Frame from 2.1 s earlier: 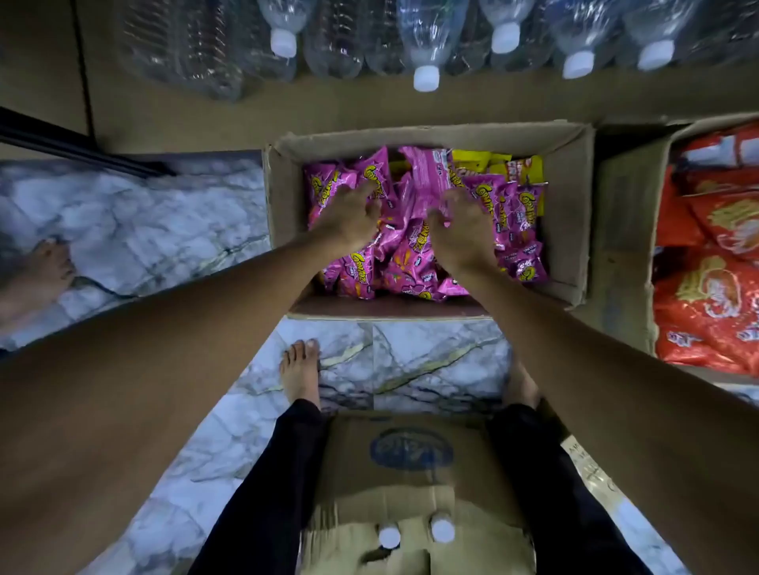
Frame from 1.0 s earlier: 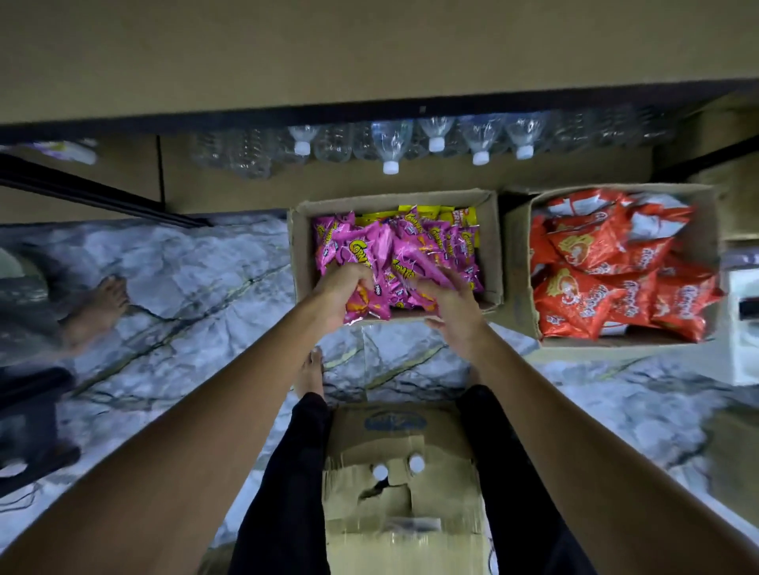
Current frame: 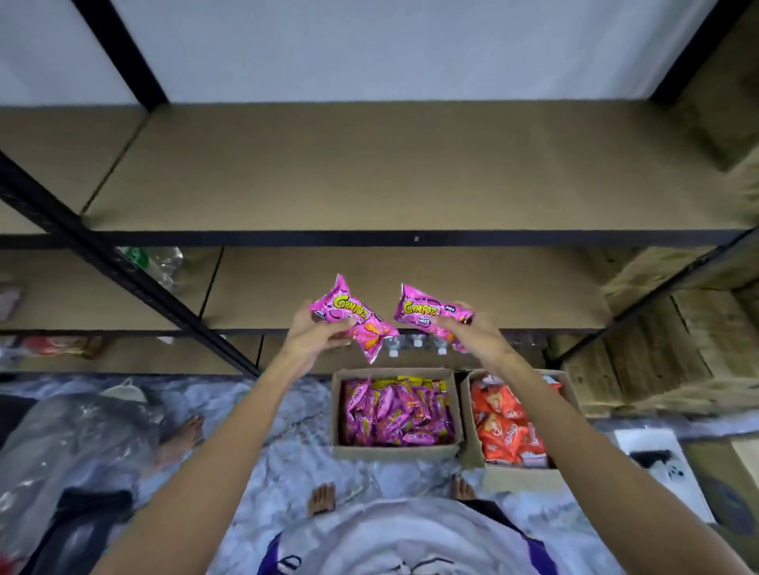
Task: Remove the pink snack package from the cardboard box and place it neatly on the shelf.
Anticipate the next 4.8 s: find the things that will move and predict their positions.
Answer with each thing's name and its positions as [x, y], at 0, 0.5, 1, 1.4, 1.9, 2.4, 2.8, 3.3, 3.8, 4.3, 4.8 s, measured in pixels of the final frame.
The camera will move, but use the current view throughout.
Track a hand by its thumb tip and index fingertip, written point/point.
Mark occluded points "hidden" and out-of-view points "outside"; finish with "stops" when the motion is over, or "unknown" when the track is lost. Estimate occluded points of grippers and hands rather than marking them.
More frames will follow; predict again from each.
pink snack packet: [352, 317] [315, 230] [285, 194] [294, 193] [273, 192] [221, 159] [192, 123] [181, 109] stops
pink snack packet: [433, 313] [410, 233] [362, 191] [356, 189] [351, 188] [292, 154] [258, 118] [244, 105] stops
left hand: [356, 329]/[339, 313] [311, 233]/[278, 217] [281, 190]/[262, 192] [278, 177]/[250, 181] [296, 201]/[283, 176] [233, 159]/[228, 142] [202, 120]/[198, 105] [192, 103]/[187, 90] [196, 107]/[184, 89] [188, 103]/[175, 83] [188, 116]/[198, 133]
right hand: [431, 318]/[442, 304] [411, 235]/[420, 232] [356, 185]/[363, 192] [355, 178]/[377, 166] [314, 202]/[324, 179] [258, 162]/[264, 143] [227, 129]/[232, 110] [215, 116]/[218, 97] [216, 116]/[218, 96] [208, 109]/[209, 85] [236, 124]/[231, 97]

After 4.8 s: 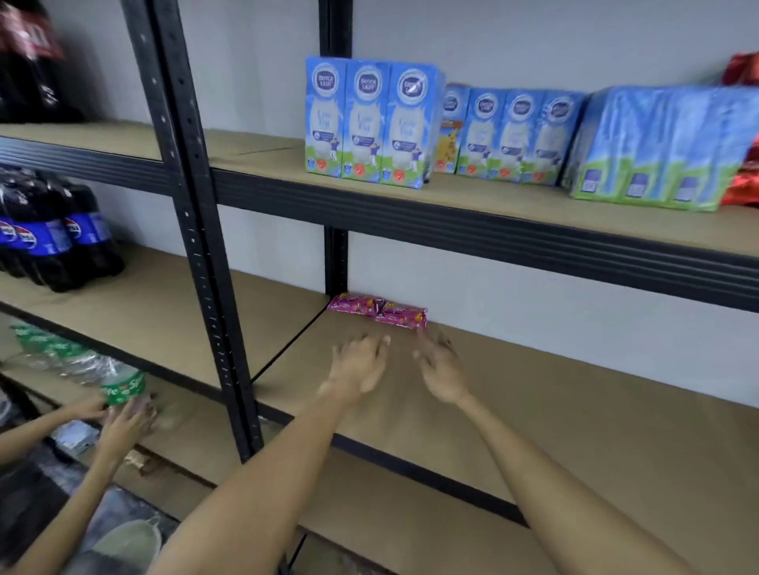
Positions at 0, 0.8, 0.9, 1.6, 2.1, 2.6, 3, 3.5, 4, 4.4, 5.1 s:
left hand: [385, 340]/[382, 349] outside outside outside outside outside outside outside outside outside [493, 566]/[478, 532]
right hand: [417, 353]/[418, 328] outside outside outside outside outside outside outside outside outside outside/[590, 573]

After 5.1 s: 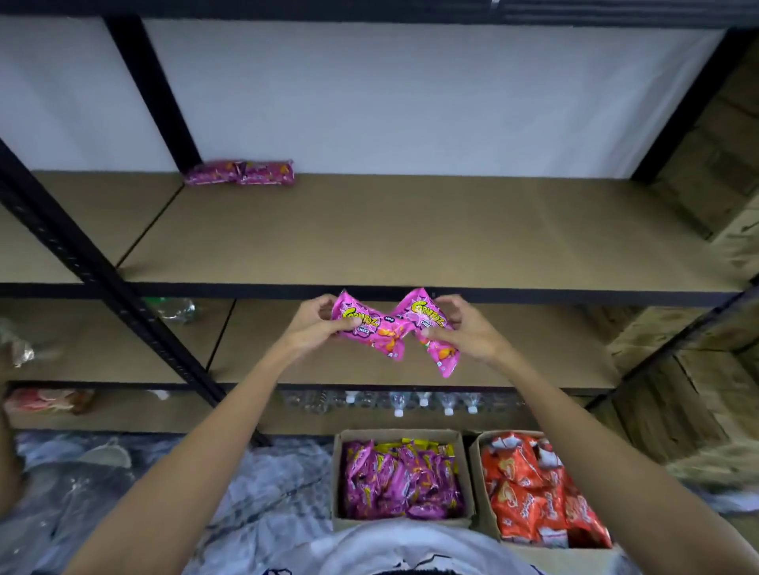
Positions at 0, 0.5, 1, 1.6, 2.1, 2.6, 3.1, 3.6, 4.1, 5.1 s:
pink snack packet: [371, 325] [353, 255] [357, 252] [349, 251] [343, 242] [327, 196] [321, 176] stops
pink snack packet: [431, 331] [415, 259] [410, 252] [408, 248] [414, 240] [385, 197] [375, 178] stops
left hand: [361, 324]/[351, 310] [346, 246]/[334, 245] [343, 232]/[336, 226] [361, 262]/[357, 241] [364, 260]/[356, 241] [343, 201]/[339, 188] [338, 183]/[332, 167] [335, 183]/[328, 164] [331, 184]/[323, 164] [337, 194]/[331, 193]
right hand: [422, 336]/[432, 308] [407, 262]/[412, 239] [414, 243]/[407, 230] [427, 267]/[404, 237] [409, 256]/[397, 236] [380, 212]/[372, 187] [370, 194]/[362, 172] [365, 186]/[358, 165] [360, 184]/[358, 163] [360, 195]/[366, 170]

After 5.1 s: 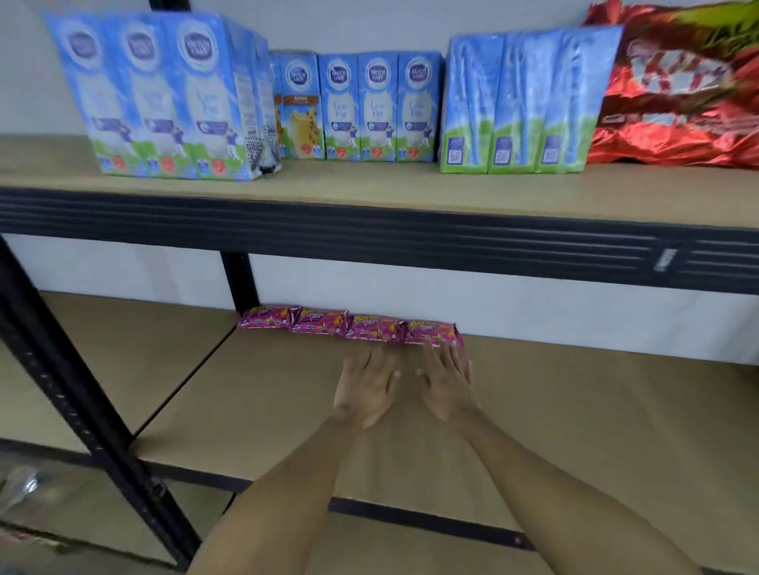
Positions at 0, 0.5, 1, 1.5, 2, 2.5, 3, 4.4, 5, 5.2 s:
pink snack packet: hidden hidden hidden hidden outside outside outside outside outside [383, 532]
pink snack packet: hidden hidden hidden hidden outside outside outside outside outside [483, 513]
left hand: [395, 373]/[386, 363] [393, 468]/[386, 475] outside outside outside outside outside outside [387, 560]/[366, 528] [376, 507]/[350, 484]
right hand: [421, 371]/[429, 339] [432, 448]/[435, 473] outside outside outside outside outside outside outside/[509, 515] [477, 512]/[489, 469]

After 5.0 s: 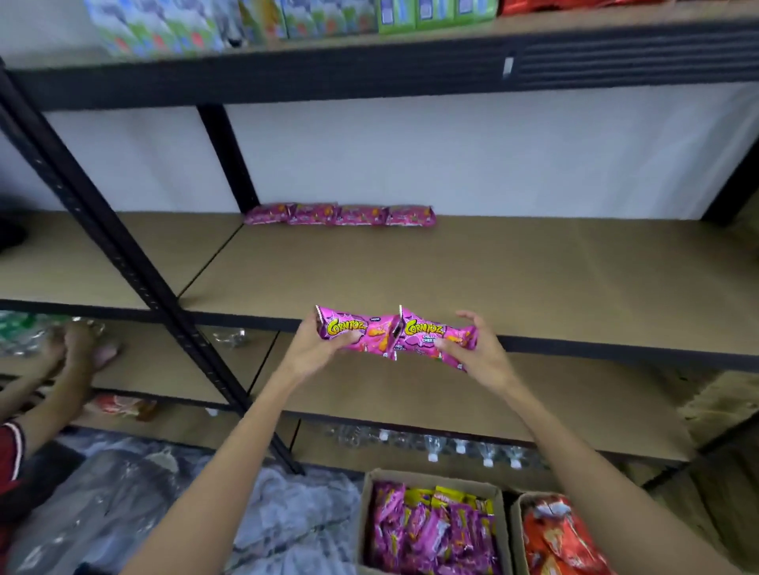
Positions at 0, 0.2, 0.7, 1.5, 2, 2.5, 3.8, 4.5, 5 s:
pink snack packet: [358, 332] [346, 300] [274, 249] [251, 224] [257, 220] [257, 216] [257, 218] [261, 222] [261, 222]
pink snack packet: [435, 337] [421, 300] [341, 251] [301, 221] [304, 217] [308, 215] [304, 215] [311, 219] [311, 219]
left hand: [360, 337]/[346, 323] [349, 303]/[331, 293] [283, 256]/[279, 252] [258, 222]/[242, 228] [255, 216]/[239, 217] [255, 214]/[240, 216] [258, 217]/[233, 216] [333, 253]/[333, 265] [419, 332]/[411, 356]
right hand: [433, 343]/[450, 315] [423, 307]/[436, 285] [341, 257]/[355, 248] [296, 223]/[310, 214] [299, 221]/[310, 211] [301, 217]/[312, 206] [304, 215]/[305, 222] [358, 257]/[358, 266] [438, 327]/[442, 345]

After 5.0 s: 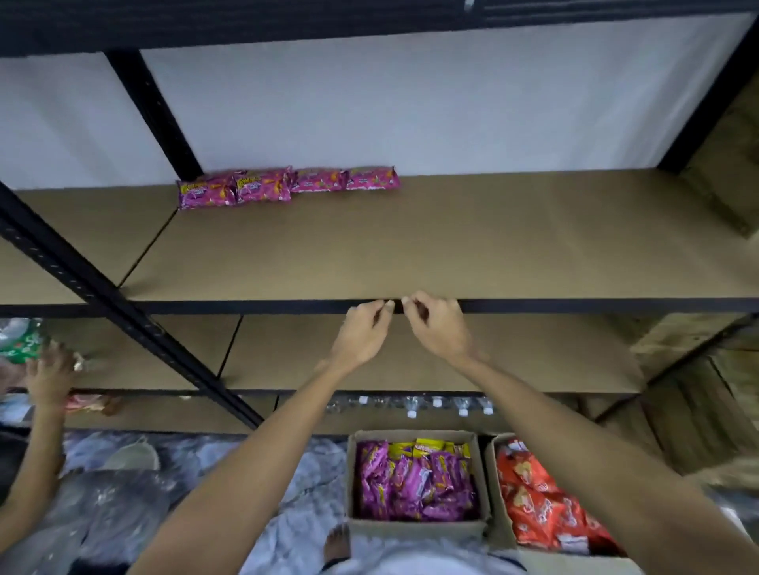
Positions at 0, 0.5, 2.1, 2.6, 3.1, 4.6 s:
pink snack packet: hidden hidden [438, 462] [423, 463] [423, 465] [387, 439]
pink snack packet: hidden hidden [458, 472] [450, 469] [448, 465] [453, 423]
left hand: [389, 305]/[382, 330] [405, 423]/[394, 448] [434, 478]/[449, 470] [420, 469]/[418, 458] [426, 471]/[423, 457] [392, 435]/[382, 417]
right hand: [408, 298]/[413, 316] [430, 426]/[437, 447] [457, 487]/[461, 493] [449, 471]/[461, 468] [450, 470]/[458, 466] [455, 425]/[458, 410]

